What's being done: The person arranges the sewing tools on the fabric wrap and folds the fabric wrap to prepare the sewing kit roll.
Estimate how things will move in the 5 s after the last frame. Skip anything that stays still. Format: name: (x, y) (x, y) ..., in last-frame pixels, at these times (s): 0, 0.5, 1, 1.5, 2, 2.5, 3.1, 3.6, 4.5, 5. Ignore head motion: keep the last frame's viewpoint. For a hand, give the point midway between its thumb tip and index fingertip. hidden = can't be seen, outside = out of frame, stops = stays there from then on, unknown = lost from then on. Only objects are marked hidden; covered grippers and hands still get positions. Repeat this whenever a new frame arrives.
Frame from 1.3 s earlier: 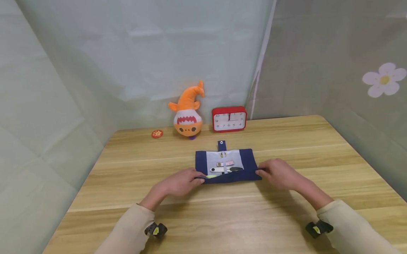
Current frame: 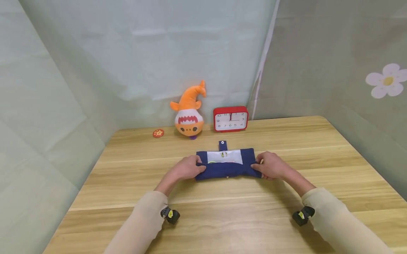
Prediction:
navy blue fabric wrap: (227, 165) (228, 165) (227, 165) (227, 165) (227, 163) (228, 158) (226, 156) stops
left hand: (196, 168) (203, 165) (203, 169) (203, 174) (201, 169) (198, 159) (195, 151) (195, 153) (194, 153) (197, 152)
right hand: (248, 168) (247, 164) (243, 168) (245, 172) (246, 165) (245, 158) (241, 151) stops

